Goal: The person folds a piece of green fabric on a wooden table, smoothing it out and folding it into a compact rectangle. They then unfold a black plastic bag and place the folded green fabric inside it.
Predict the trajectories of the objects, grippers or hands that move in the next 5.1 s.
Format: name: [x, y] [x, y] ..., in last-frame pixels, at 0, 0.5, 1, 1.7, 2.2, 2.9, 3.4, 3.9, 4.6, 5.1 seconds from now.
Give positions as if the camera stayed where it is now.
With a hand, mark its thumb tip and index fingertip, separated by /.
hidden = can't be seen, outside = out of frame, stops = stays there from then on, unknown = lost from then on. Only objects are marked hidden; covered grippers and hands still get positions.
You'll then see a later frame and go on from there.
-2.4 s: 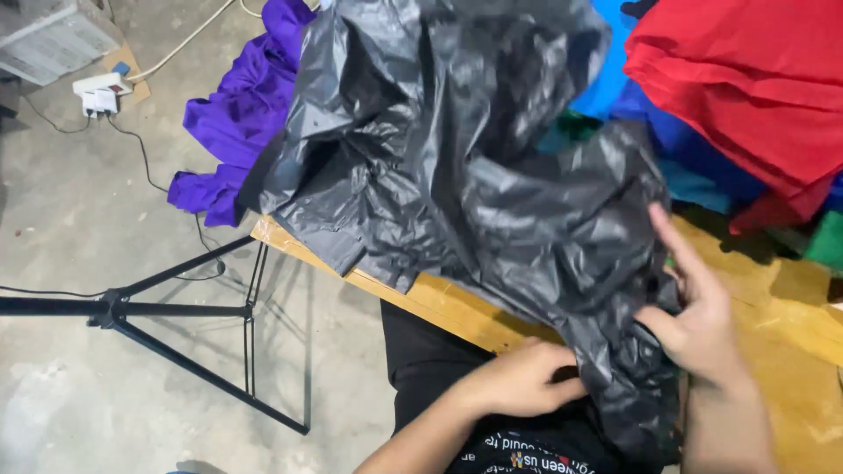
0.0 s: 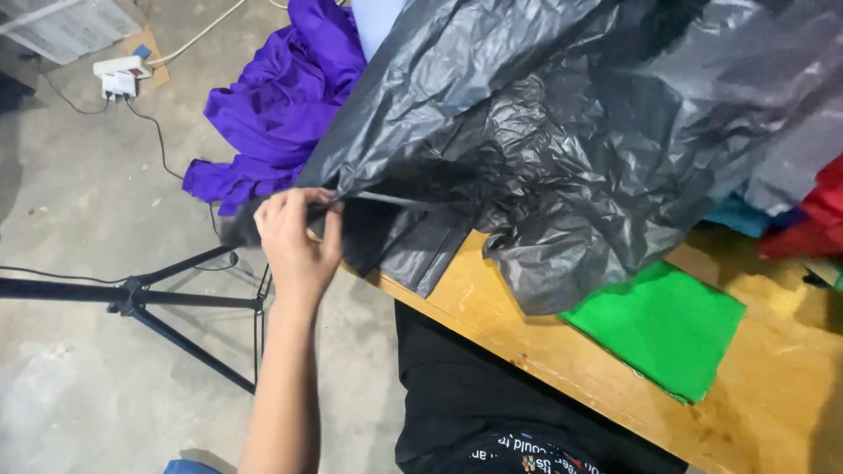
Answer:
black plastic bag: [540, 132] [538, 148] [453, 147] [557, 254] [557, 248] [554, 230] [530, 251] [507, 214] [494, 209] [464, 206]
folded green fabric: [659, 327] [659, 327] [659, 327] [659, 327] [659, 327] [659, 327] [659, 327] [659, 327] [744, 310] [749, 400]
left hand: [339, 206]/[333, 208] [324, 188]/[315, 213] [218, 170]/[234, 181] [383, 236]/[366, 202] [393, 104]/[370, 63] [547, 291]/[588, 270] [553, 232]/[570, 194] [537, 170]/[552, 159] [634, 262]/[612, 183] [619, 275]/[592, 211]

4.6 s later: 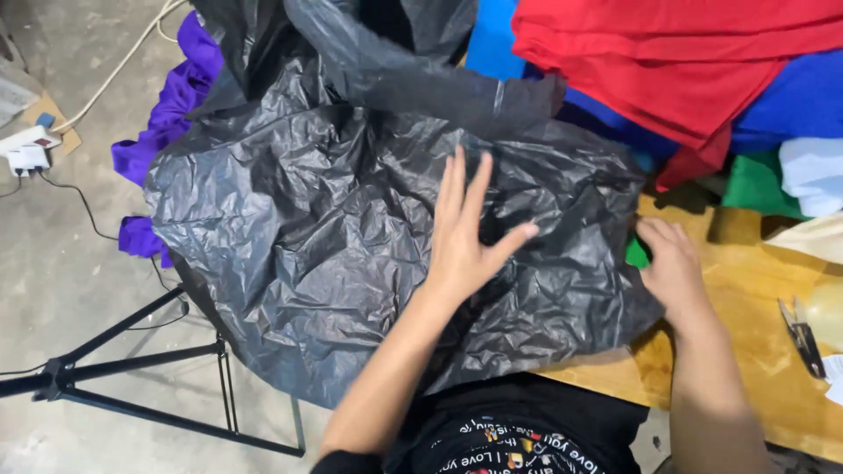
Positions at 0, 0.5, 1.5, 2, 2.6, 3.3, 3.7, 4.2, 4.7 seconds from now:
black plastic bag: [382, 211] [374, 210] [361, 208] [290, 148] [331, 147] [340, 188] [337, 200] [335, 205] [349, 192]
folded green fabric: [636, 253] [661, 337] [729, 384] [737, 376] [680, 348] [720, 358] [674, 332] [652, 293] [633, 258]
left hand: [531, 230]/[485, 159] [535, 241]/[500, 185] [526, 270]/[526, 246] [410, 94]/[407, 85] [462, 237]/[427, 195] [566, 195]/[508, 156] [491, 270]/[473, 228] [518, 232]/[527, 185] [546, 315]/[541, 273]
right hand: [622, 265]/[632, 225] [694, 309]/[688, 308] [762, 408]/[758, 365] [786, 410]/[818, 334] [713, 382]/[708, 338] [724, 372]/[712, 321] [709, 336]/[695, 297] [709, 307]/[673, 263] [681, 257]/[651, 224]

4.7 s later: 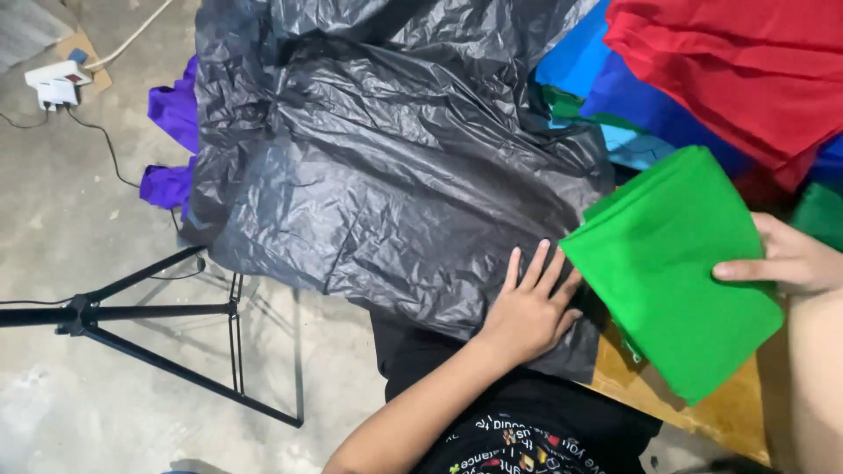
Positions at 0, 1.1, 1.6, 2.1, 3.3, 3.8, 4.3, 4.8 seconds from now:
black plastic bag: [395, 165] [382, 171] [392, 165] [392, 169] [393, 157] [374, 163] [385, 160] [383, 170]
folded green fabric: [674, 270] [503, 269] [517, 268] [525, 267] [520, 251] [546, 258] [543, 262] [562, 282]
left hand: [580, 314]/[580, 272] [605, 417]/[621, 395] [579, 336]/[566, 335] [562, 306]/[554, 261] [558, 317]/[552, 251] [572, 306]/[561, 263] [454, 257]/[451, 230] [468, 258]/[457, 242]
right hand: [720, 275]/[693, 240] [514, 251]/[510, 216] [607, 197]/[625, 188] [624, 194]/[621, 195] [631, 185]/[636, 195] [641, 182]/[647, 183] [524, 302]/[529, 249] [534, 350]/[542, 274]

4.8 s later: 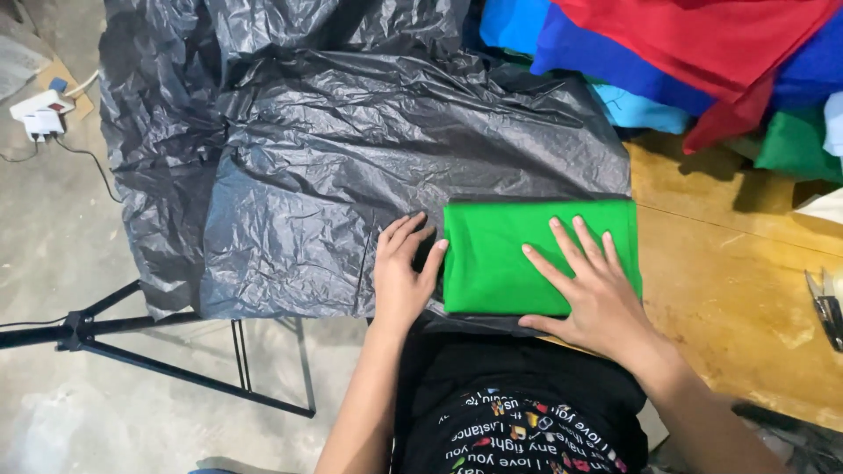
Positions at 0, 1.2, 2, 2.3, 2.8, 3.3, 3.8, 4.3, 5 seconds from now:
black plastic bag: [349, 165] [346, 142] [346, 142] [346, 142] [346, 142] [346, 142] [346, 142] [361, 135] [359, 131]
folded green fabric: [541, 257] [539, 272] [542, 275] [547, 273] [551, 273] [547, 270] [544, 267] [545, 268] [532, 263]
left hand: [445, 243]/[433, 228] [501, 312]/[489, 256] [518, 280]/[505, 229] [517, 294]/[492, 226] [481, 276]/[462, 245] [457, 283]/[450, 281] [468, 271]/[439, 250] [472, 272]/[447, 249] [457, 262]/[446, 242]
right hand: [523, 327]/[522, 251] [517, 330]/[512, 251] [545, 293]/[541, 237] [556, 276]/[560, 227] [616, 246]/[625, 209] [635, 251]/[638, 234] [653, 223]/[650, 209] [622, 199]/[624, 194] [624, 194]/[630, 189]

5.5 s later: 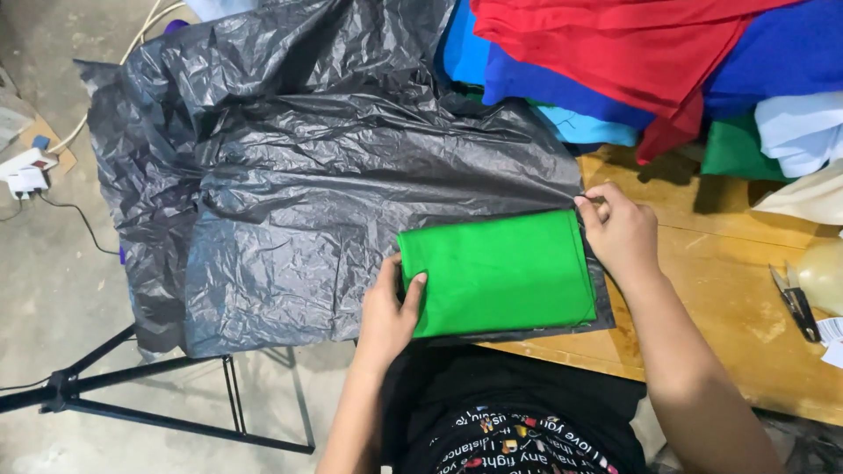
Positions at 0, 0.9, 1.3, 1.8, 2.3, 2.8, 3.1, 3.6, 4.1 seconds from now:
folded green fabric: [495, 274] [484, 258] [486, 258] [493, 261] stops
black thread snips: [796, 304] [796, 304] [796, 304] [796, 304] [796, 304] [786, 300] [755, 299] [727, 285] [636, 249]
left hand: [421, 277]/[413, 257] [414, 262]/[402, 242] [419, 271]/[396, 247] [405, 276]/[376, 235] [500, 271]/[495, 217] [502, 279]/[499, 224] [506, 277]/[504, 235] [501, 333]/[507, 329] [506, 327]/[502, 324]
right hand: [579, 203]/[588, 198] [525, 291]/[559, 215] [526, 285]/[531, 231] [483, 283]/[477, 228] [537, 257]/[544, 216] [768, 312]/[804, 285] [750, 308]/[767, 290] [724, 286]/[729, 275] [595, 245]/[612, 232]

